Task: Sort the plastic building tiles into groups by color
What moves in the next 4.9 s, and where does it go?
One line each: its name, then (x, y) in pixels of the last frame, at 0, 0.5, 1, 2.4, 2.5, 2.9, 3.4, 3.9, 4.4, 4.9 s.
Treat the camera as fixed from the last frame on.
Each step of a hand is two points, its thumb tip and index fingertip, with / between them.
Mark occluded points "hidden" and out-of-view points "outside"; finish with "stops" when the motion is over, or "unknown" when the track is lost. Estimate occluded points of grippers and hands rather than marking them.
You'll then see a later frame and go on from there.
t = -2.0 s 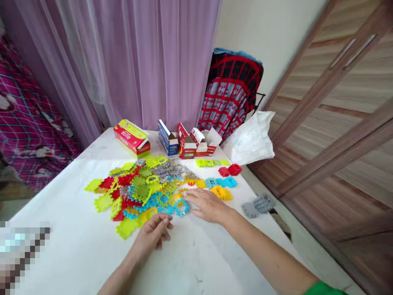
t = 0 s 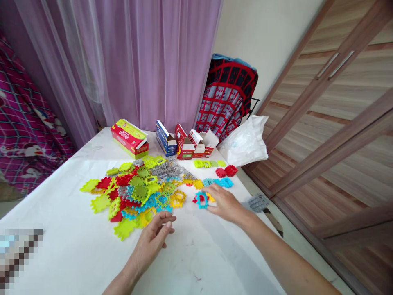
blue square frame tile: (201, 200) (216, 190) (227, 182) stops
lime green square frame tile: (161, 200) (161, 200) (161, 200) (161, 200) (161, 200) (161, 200) (165, 205) (169, 212) (170, 213) (174, 217)
left hand: (173, 221)/(172, 217) (173, 221)/(171, 216) (174, 221)/(171, 218) (166, 215)/(164, 213) (162, 213)/(160, 210) (154, 208)/(153, 206) (155, 207)/(153, 205) (163, 212)/(164, 215) (168, 214)/(163, 221) (171, 218)/(167, 226)

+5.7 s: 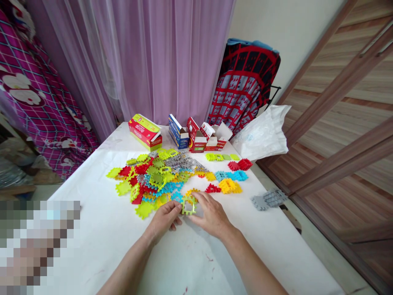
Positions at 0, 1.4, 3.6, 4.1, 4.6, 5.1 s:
lime green square frame tile: (189, 206) (228, 186) (201, 158) stops
lime green four-pane window tile: hidden (182, 177) (182, 177) (182, 177) (183, 191) (182, 198)
right hand: (192, 214)/(190, 195) (232, 192)/(226, 179) (205, 160)/(202, 154) (183, 186)/(182, 177) (188, 190)/(184, 192) (187, 194)/(186, 201)

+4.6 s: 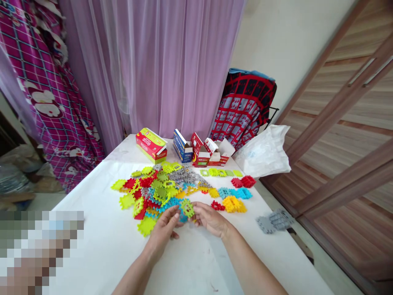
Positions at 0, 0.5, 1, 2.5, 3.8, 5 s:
lime green four-pane window tile: (187, 208) (186, 216) (189, 205) (209, 172) hidden (213, 173)
left hand: (182, 213)/(179, 208) (180, 212)/(178, 217) (185, 217)/(182, 216) (184, 216)/(184, 218) (182, 216)/(182, 220) (160, 201)/(159, 200)
right hand: (193, 207)/(188, 209) (192, 211)/(190, 219) (195, 208)/(190, 216) (209, 180)/(206, 169) (205, 174)/(203, 170) (170, 191)/(170, 186)

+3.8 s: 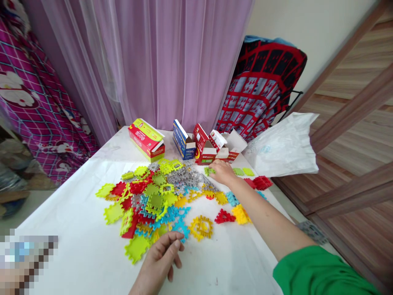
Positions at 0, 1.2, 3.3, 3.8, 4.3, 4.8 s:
lime green solid toothed tile: (156, 202) (159, 209) (240, 169) (241, 168) (248, 174) (248, 174)
left hand: (181, 240)/(182, 238) (151, 223)/(152, 216) unknown
right hand: (210, 174)/(208, 169) (167, 204)/(167, 194) (243, 175)/(237, 165) (244, 176)/(234, 167) (242, 172)/(233, 163) (162, 192)/(159, 190)

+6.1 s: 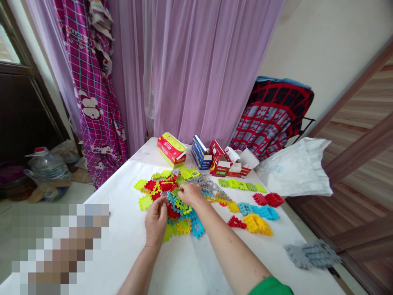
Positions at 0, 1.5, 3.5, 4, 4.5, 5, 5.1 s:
lime green solid square tile: (174, 196) (200, 228) (252, 186) stops
left hand: (164, 204)/(165, 199) (199, 223)/(192, 229) (167, 207)/(166, 201) (171, 206)/(172, 201) (175, 200)/(176, 196) (183, 187)/(180, 185) (183, 187)/(181, 186)
right hand: (179, 193)/(178, 193) (204, 239)/(199, 221) (244, 198)/(238, 193) (230, 235)/(221, 230) (230, 233)/(222, 227) stops

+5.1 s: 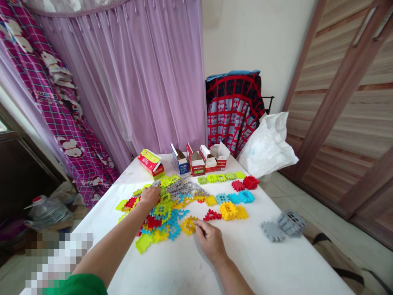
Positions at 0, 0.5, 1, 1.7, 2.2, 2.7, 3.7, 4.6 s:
small lime green toothed tile: hidden (171, 196) (192, 220) (236, 172) (230, 175) (228, 175) stops
left hand: (160, 197)/(159, 196) (167, 194)/(166, 200) (190, 214)/(187, 217) (184, 214)/(186, 207) (184, 213)/(186, 207) (183, 213)/(186, 207) (127, 207)/(129, 204) (134, 206)/(135, 201)
right hand: (199, 227)/(192, 224) (199, 226)/(193, 221) (196, 229)/(191, 214) (239, 177)/(237, 168) (234, 179)/(230, 170) (234, 180)/(227, 174) (185, 188)/(182, 189) (167, 192)/(167, 197)

